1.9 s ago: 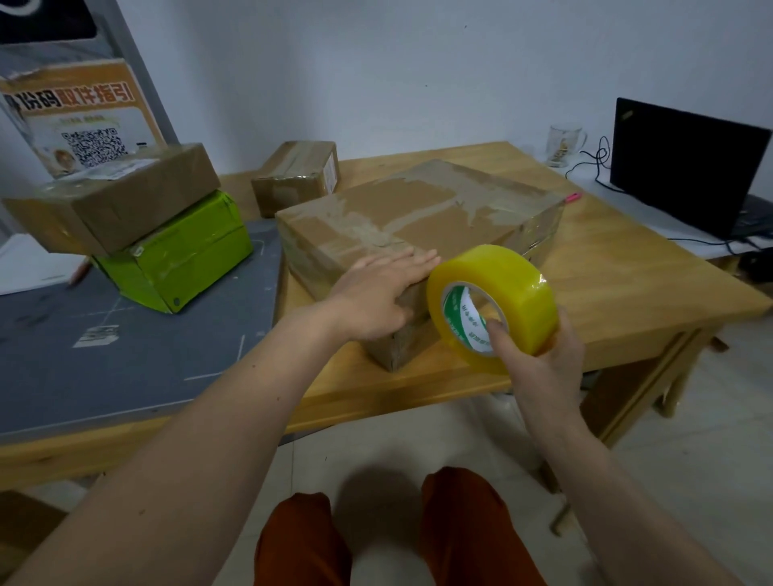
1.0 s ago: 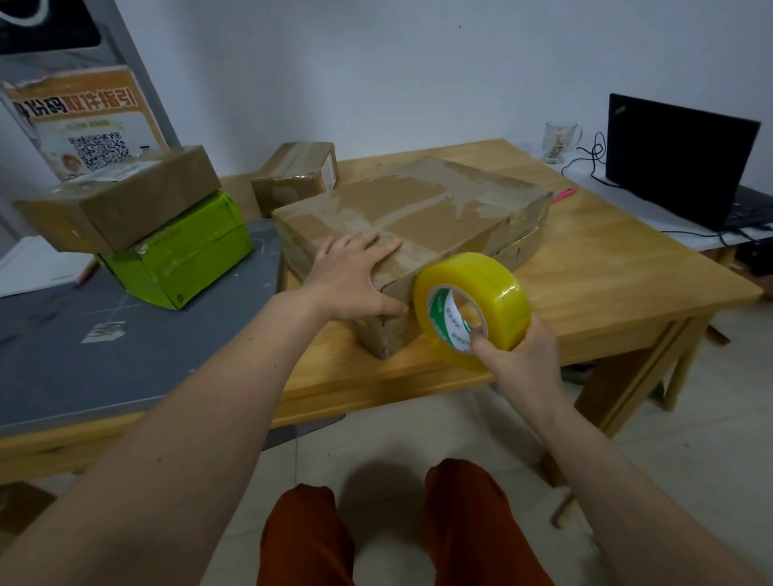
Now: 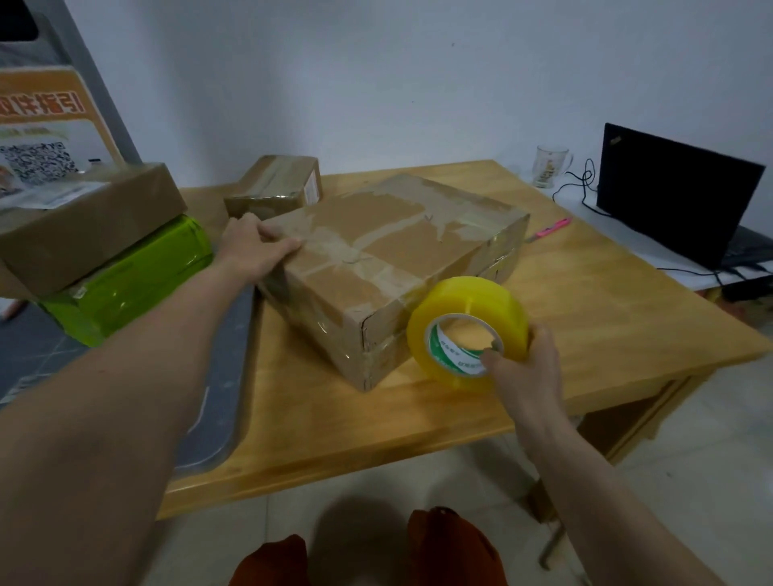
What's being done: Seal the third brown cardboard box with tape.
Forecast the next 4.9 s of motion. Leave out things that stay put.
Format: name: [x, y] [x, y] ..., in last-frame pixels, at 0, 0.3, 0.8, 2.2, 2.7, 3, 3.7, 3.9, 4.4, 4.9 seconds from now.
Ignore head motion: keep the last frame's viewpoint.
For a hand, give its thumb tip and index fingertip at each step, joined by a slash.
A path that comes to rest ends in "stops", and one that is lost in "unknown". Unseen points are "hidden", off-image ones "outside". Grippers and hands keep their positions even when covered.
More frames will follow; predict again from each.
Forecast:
large brown cardboard box: [389, 266] [374, 259] [364, 252] [372, 260] [388, 256] [385, 254] [391, 256] [390, 255] [343, 254] [378, 304]
yellow roll of packing tape: [467, 331] [494, 318] [508, 285] [343, 35] [432, 32] [428, 31] [510, 86] [497, 144] [442, 112] [300, 177]
left hand: [305, 240]/[280, 240] [300, 225]/[270, 243] [273, 239]/[262, 262] [378, 135]/[347, 75] [391, 144]/[328, 74] [461, 135]/[430, 73] [462, 125]/[364, 84] [461, 125]/[371, 103] [309, 118]/[305, 160] [255, 287]/[274, 287]
right hand: [481, 347]/[505, 330] [493, 335]/[519, 336] [484, 295]/[485, 304] [371, 43]/[392, 61] [417, 57]/[443, 70] [441, 51]/[447, 61] [525, 69]/[526, 81] [497, 142]/[496, 161] [408, 147]/[388, 174] [321, 191]/[335, 210]

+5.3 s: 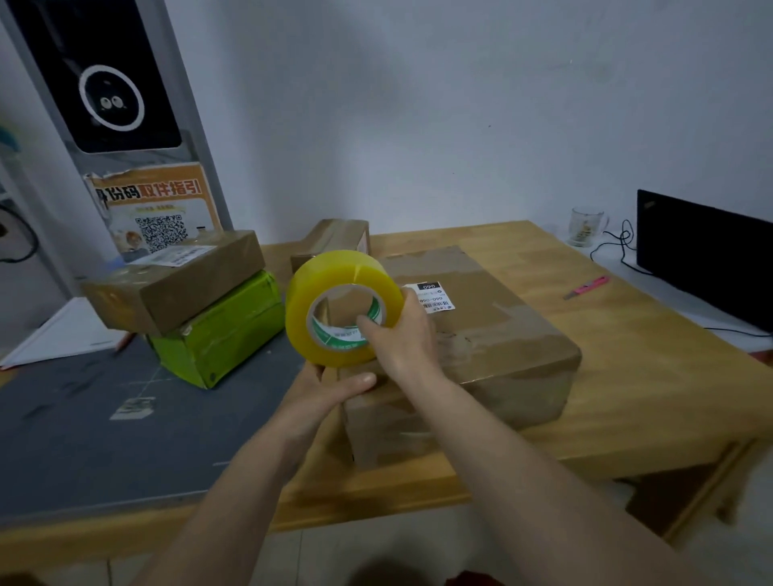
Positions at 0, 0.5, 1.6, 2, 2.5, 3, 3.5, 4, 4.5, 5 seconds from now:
large brown cardboard box: [459, 356] [443, 372] [437, 361] [424, 375] [431, 378] [435, 377] [428, 379] [425, 375] [432, 378] [435, 381]
yellow roll of packing tape: [344, 308] [418, 289] [419, 279] [403, 288] [402, 286] [400, 286] [402, 287] [405, 290] [410, 292] [421, 304]
left hand: [382, 376]/[356, 338] [380, 370]/[356, 326] [453, 400]/[451, 332] [432, 365]/[429, 347] [425, 369]/[437, 364] [430, 365]/[432, 364] [429, 350]/[426, 346] [491, 398]/[454, 341] [423, 385]/[327, 322] [422, 390]/[325, 308]
right hand: [357, 312]/[380, 301] [436, 287]/[438, 274] [430, 256]/[446, 262] [413, 265]/[419, 275] [411, 268]/[412, 276] [411, 270]/[419, 269] [413, 274]/[423, 270] [417, 274]/[428, 270] [429, 283]/[441, 265] [445, 299]/[452, 276]

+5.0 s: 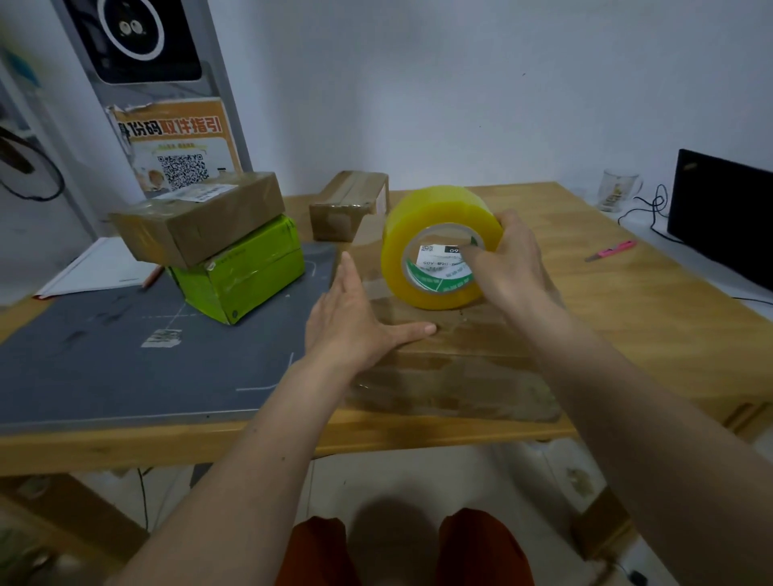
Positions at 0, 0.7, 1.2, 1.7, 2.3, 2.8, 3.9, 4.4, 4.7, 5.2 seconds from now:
yellow roll of packing tape: [441, 248] [509, 256] [554, 259] [556, 261] [593, 262] [591, 265] [564, 267] [595, 263] [658, 289] [627, 339]
left hand: [437, 330]/[345, 249] [434, 328]/[355, 261] [436, 330]/[360, 273] [435, 331]/[359, 275] [439, 331]/[362, 274] [440, 329]/[372, 273] [501, 366]/[422, 286] [534, 376]/[493, 285] [533, 377]/[488, 288] [448, 292]/[399, 270]
right hand: [465, 243]/[474, 221] [513, 270]/[535, 253] [564, 255]/[579, 223] [565, 261]/[567, 250] [580, 278]/[591, 270] [591, 270]/[599, 258] [576, 272]/[584, 255] [602, 259]/[603, 260] [671, 281]/[676, 279] [610, 350]/[615, 340]

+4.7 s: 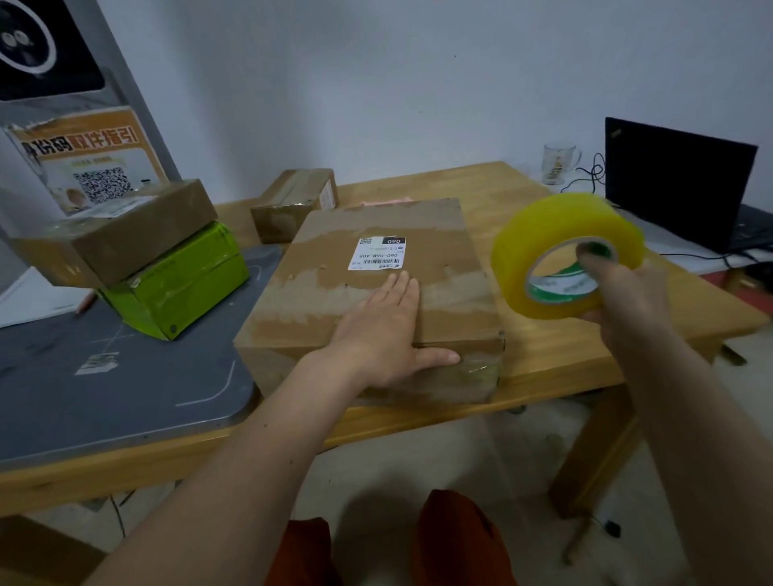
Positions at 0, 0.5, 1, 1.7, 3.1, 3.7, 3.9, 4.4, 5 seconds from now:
large brown cardboard box: [377, 302] [381, 301] [371, 288] [352, 266] [339, 261] [329, 250] [319, 281] [336, 281] [359, 259]
yellow roll of packing tape: [566, 255] [554, 306] [539, 250] [295, 66] [463, 168] [378, 123] [381, 200] [421, 249] [451, 213]
left hand: [458, 354]/[415, 272] [370, 280]/[330, 264] [320, 273]/[289, 266] [321, 158]/[282, 100] [278, 162]/[270, 117] [313, 280]/[330, 261] [418, 375]/[378, 342] [438, 321]/[397, 242] [481, 266]/[445, 216]
right hand: [577, 246]/[580, 243] [537, 318]/[546, 308] [502, 270]/[484, 277] [328, 83]/[345, 113] [457, 166]/[451, 182] [380, 150]/[386, 153] [376, 199]/[380, 195] [418, 248]/[413, 230] [495, 219]/[485, 207]

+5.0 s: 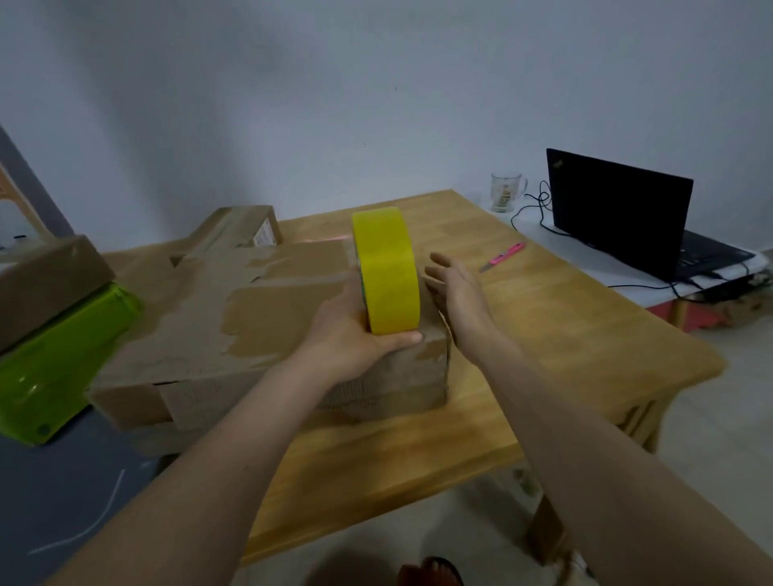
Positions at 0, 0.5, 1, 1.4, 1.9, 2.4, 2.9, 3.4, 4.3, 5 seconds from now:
large brown cardboard box: [278, 332] [335, 299] [346, 290] [339, 293] [293, 344] [298, 385] [298, 385] [298, 385] [298, 385] [316, 379]
yellow roll of packing tape: [386, 269] [431, 224] [433, 222] [437, 222] [410, 272] [429, 303] [406, 287] [404, 286] [340, 265] [274, 240]
pink utility knife: [504, 256] [504, 256] [513, 243] [484, 258] [450, 284] [520, 317] [508, 397] [490, 377] [499, 359] [515, 400]
left hand: [423, 333]/[382, 271] [471, 267]/[416, 230] [471, 260]/[425, 235] [465, 261]/[416, 254] [437, 334]/[402, 294] [452, 380]/[399, 266] [437, 361]/[387, 267] [448, 365]/[379, 259] [361, 302]/[364, 279] [276, 278]/[280, 255]
right hand: [439, 270]/[429, 255] [475, 270]/[474, 271] [490, 270]/[491, 267] [473, 258]/[476, 261] [445, 294]/[445, 309] [518, 315]/[517, 315] [513, 384]/[488, 367] [511, 365]/[509, 374] [507, 360]/[497, 361] [411, 404]/[416, 370]

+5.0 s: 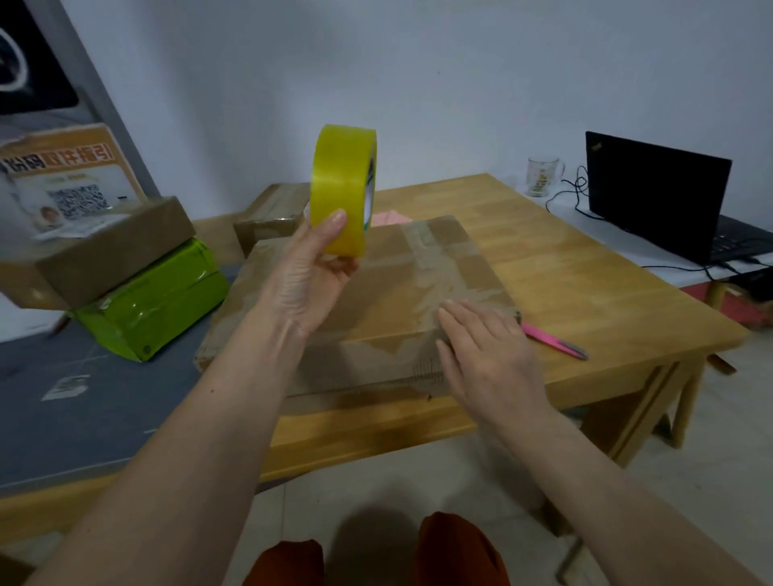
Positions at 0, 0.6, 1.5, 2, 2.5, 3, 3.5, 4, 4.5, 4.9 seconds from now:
large brown cardboard box: [368, 308] [376, 302] [394, 294] [395, 293] [397, 291] [361, 300] stops
yellow roll of packing tape: [343, 190] [192, 222] [222, 267] [235, 267] [234, 273] [358, 332] [406, 363] [388, 386] [382, 404] [350, 436]
left hand: [345, 219]/[344, 205] [192, 237]/[206, 224] [225, 293]/[240, 274] [235, 298]/[249, 276] [238, 302]/[247, 281] [321, 424]/[334, 330] [349, 417]/[353, 408] [321, 412]/[324, 409] [321, 423]/[325, 413] [285, 400]/[293, 398]
right hand: [445, 335]/[449, 310] [434, 306]/[428, 310] [349, 379]/[365, 315] [355, 373]/[357, 308] [345, 336]/[373, 321] [344, 300]/[347, 289] [423, 332]/[418, 312] [395, 397]/[412, 336] [386, 419]/[401, 378] [367, 475]/[359, 430]

